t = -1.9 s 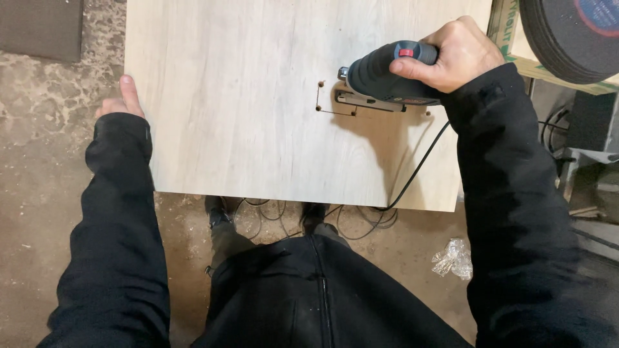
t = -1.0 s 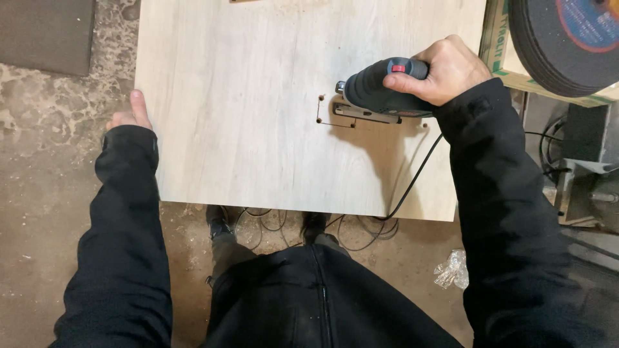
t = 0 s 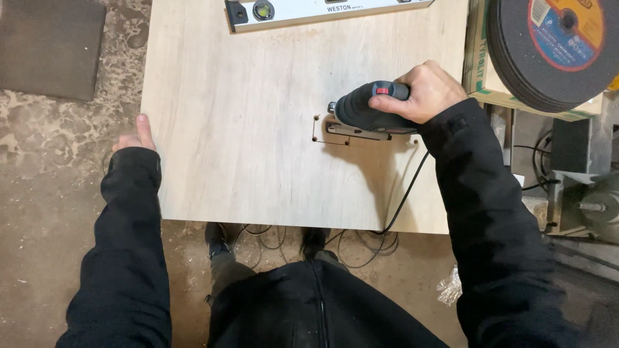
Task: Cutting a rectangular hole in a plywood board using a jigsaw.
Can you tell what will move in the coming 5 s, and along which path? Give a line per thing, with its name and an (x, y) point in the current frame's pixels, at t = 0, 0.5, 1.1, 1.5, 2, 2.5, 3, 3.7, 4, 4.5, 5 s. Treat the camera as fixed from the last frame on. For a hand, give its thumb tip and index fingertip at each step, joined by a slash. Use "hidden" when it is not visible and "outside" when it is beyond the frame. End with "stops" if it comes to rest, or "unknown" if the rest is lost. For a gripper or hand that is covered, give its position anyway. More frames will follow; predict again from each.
dark blue corded jigsaw: (370, 112) (369, 112) (368, 111) (367, 110) (366, 110) (365, 110) (365, 109) (362, 108) stops
right hand: (374, 102)/(403, 99) (372, 102)/(398, 98) (371, 102)/(399, 99) (370, 101)/(396, 96) (368, 101)/(397, 97) (368, 100)/(395, 96) (367, 101)/(396, 98) (366, 101)/(393, 95) (364, 102)/(391, 95) stops

